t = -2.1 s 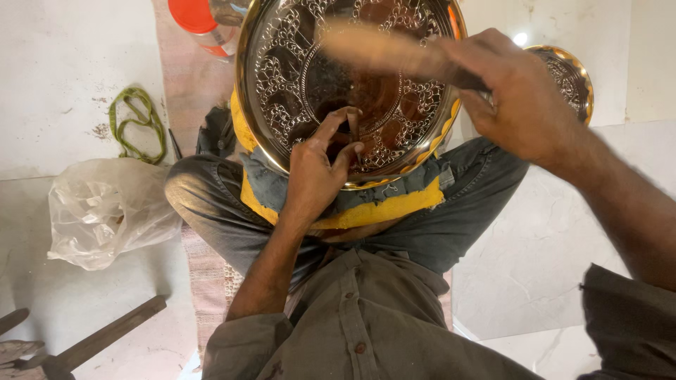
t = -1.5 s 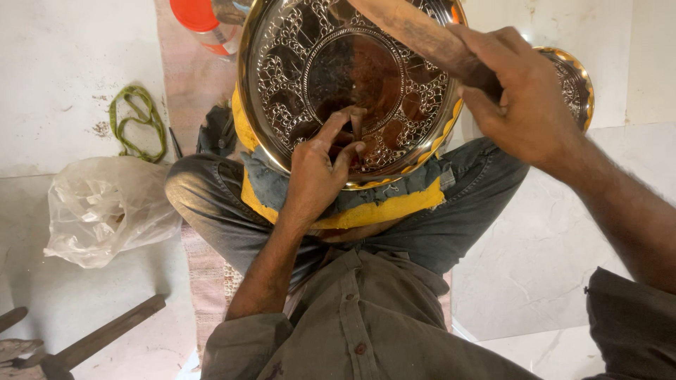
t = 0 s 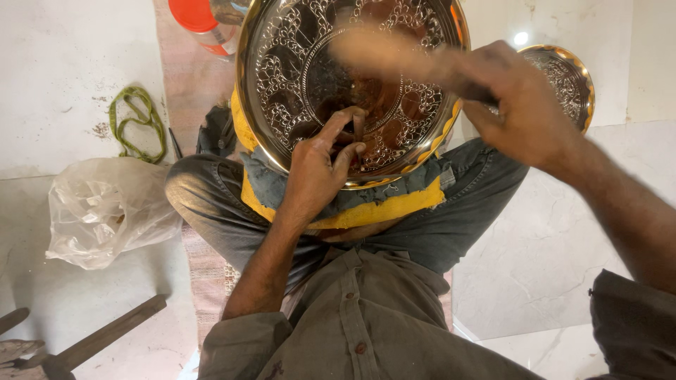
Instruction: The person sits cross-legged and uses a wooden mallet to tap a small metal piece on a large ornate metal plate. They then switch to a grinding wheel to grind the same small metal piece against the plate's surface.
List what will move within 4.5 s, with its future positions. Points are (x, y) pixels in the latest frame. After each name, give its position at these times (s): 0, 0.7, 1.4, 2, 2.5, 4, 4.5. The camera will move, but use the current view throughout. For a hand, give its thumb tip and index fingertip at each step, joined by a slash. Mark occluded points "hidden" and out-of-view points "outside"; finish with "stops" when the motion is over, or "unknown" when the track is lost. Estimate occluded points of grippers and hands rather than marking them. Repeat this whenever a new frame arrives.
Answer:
wooden mallet stick: (423, 63) (433, 62) (480, 45) (445, 89) (452, 92) (428, 119) (432, 129)
small metal chisel: (358, 128) (358, 126) (360, 126) (363, 125) (365, 124) (365, 119) (383, 130)
left hand: (355, 147)/(359, 105) (352, 149)/(356, 107) (356, 147)/(359, 106) (362, 146)/(361, 108) (365, 146)/(367, 101) (364, 132)/(374, 99) (354, 131)/(391, 116)
right hand: (464, 109)/(442, 55) (478, 104)/(462, 48) (486, 94)/(495, 33) (499, 93)/(467, 70) (505, 108)/(477, 80) (456, 168)/(456, 121) (463, 179)/(466, 135)

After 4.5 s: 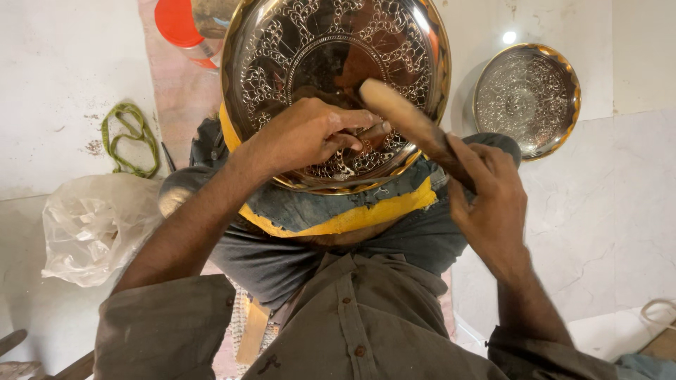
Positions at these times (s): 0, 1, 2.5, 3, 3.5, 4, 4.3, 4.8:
wooden mallet stick: (420, 131) (432, 141) (376, 76) (384, 93) (383, 90) (371, 74) (374, 66) (383, 83)
small metal chisel: (372, 134) (369, 133) (325, 126) stops
left hand: (343, 137)/(379, 120) (358, 139)/(382, 117) (333, 142)/(325, 114) (333, 140)/(327, 116) (334, 142)/(327, 117) (331, 143)/(325, 113) (331, 142)/(328, 113) (334, 141)/(333, 114)
right hand: (454, 179)/(454, 136) (463, 191)/(465, 154) (428, 114)/(405, 64) (438, 100)/(400, 76) (448, 100)/(409, 73) (442, 105)/(419, 61) (436, 105)/(422, 55) (439, 103)/(416, 69)

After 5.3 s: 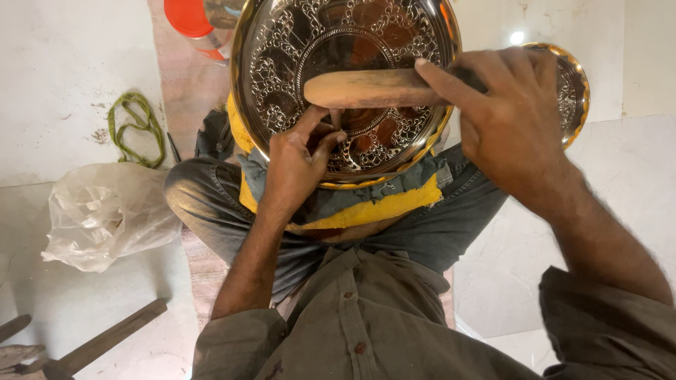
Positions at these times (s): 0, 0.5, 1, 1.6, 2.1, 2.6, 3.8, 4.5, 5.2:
wooden mallet stick: (399, 88) (402, 88) (421, 52) (400, 67) (426, 61) (427, 75) (421, 109) (422, 116) (429, 120)
small metal chisel: (336, 119) (337, 121) (337, 120) (339, 119) (342, 119) (344, 119) (355, 121) (357, 124) (361, 126)
left hand: (339, 138)/(335, 106) (337, 136)/(338, 102) (339, 136)/(338, 103) (332, 137)/(340, 104) (335, 137)/(348, 101) (340, 139)/(349, 107) (339, 136)/(362, 102) (334, 137)/(367, 101) (337, 136)/(372, 104)
right hand: (461, 96)/(421, 66) (474, 101)/(435, 71) (457, 102)/(462, 40) (445, 111)/(443, 54) (448, 120)/(455, 61) (458, 126)/(455, 73) (472, 137)/(457, 98) (469, 151)/(455, 112) (472, 157)/(466, 118)

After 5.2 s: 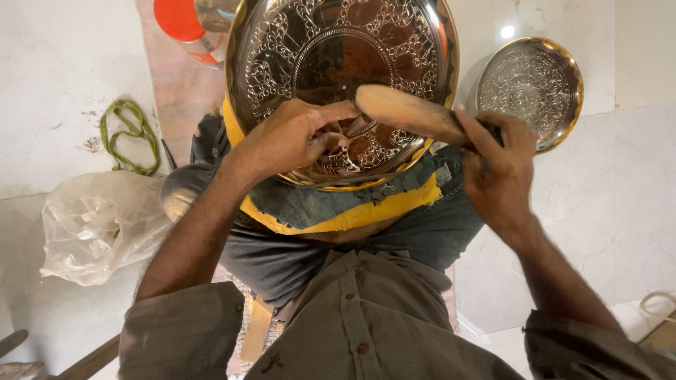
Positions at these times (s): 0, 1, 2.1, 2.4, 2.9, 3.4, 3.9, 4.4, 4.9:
wooden mallet stick: (426, 118) (422, 141) (447, 154) (489, 148) (486, 153) (469, 167) (443, 159) (417, 141) (422, 161)
small metal chisel: (358, 127) (346, 116) (367, 145) (368, 145) (368, 145) (369, 146) (364, 132) (362, 147) (367, 148)
left hand: (334, 137)/(368, 104) (343, 144)/(357, 109) (349, 155)/(377, 133) (348, 154)/(381, 135) (342, 146)/(379, 135) (347, 152)/(381, 134) (351, 141)/(381, 117) (350, 163)/(372, 142) (352, 164)/(381, 139)
right hand: (470, 154)/(463, 115) (461, 185)/(455, 142) (452, 196)/(471, 161) (452, 197)/(485, 159) (454, 199)/(488, 164) (449, 202)/(461, 180) (450, 201)/(467, 162) (442, 186)/(450, 147) (446, 204)/(452, 165)

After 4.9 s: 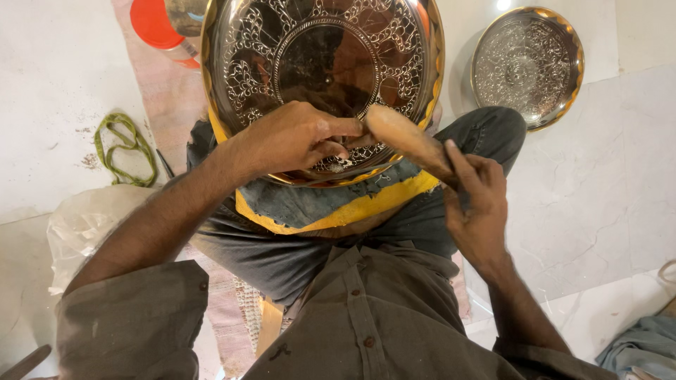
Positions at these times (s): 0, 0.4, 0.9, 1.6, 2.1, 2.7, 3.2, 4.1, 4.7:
wooden mallet stick: (418, 148) (461, 142) (420, 151) (425, 154) (432, 146) (440, 113) (454, 103) (435, 129) (435, 131)
small metal chisel: (360, 140) (363, 138) (361, 142) (362, 143) (362, 121) (357, 127) (359, 125) (363, 127) (363, 129)
left hand: (346, 158)/(374, 130) (350, 154)/(375, 130) (345, 149)/(371, 134) (346, 147)/(369, 136) (343, 134)/(369, 103) (346, 143)/(363, 125) (347, 145)/(366, 119) (349, 148)/(369, 117) (351, 151)/(370, 116)
right hand: (447, 189)/(450, 149) (443, 184)/(455, 161) (446, 190)/(448, 152) (457, 197)/(460, 167) (445, 192)/(458, 153) (450, 169)/(463, 120) (449, 163)/(468, 112) (454, 171)/(464, 129) (456, 176)/(462, 134)

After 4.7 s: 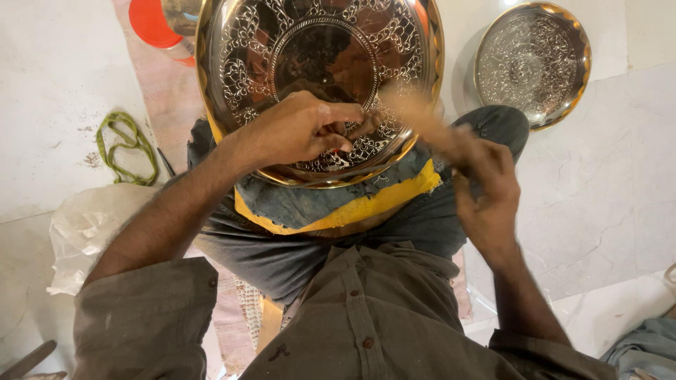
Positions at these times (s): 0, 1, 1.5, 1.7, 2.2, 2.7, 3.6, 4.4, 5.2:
wooden mallet stick: (435, 131) (434, 136) (434, 135) (430, 136) (432, 139) (466, 139) (427, 141) (428, 136) (419, 139)
left hand: (350, 151)/(370, 116) (348, 147)/(374, 117) (347, 146)/(376, 119) (344, 141)/(376, 121) (339, 139)/(377, 118) (336, 137)/(376, 118) (336, 138)/(372, 115) (342, 146)/(372, 113) (338, 148)/(367, 115)
right hand: (456, 177)/(462, 134) (459, 179)/(464, 139) (456, 178)/(467, 139) (457, 181)/(461, 140) (456, 179)/(464, 140) (457, 181)/(483, 139) (459, 187)/(460, 148) (451, 181)/(458, 139) (455, 184)/(452, 145)

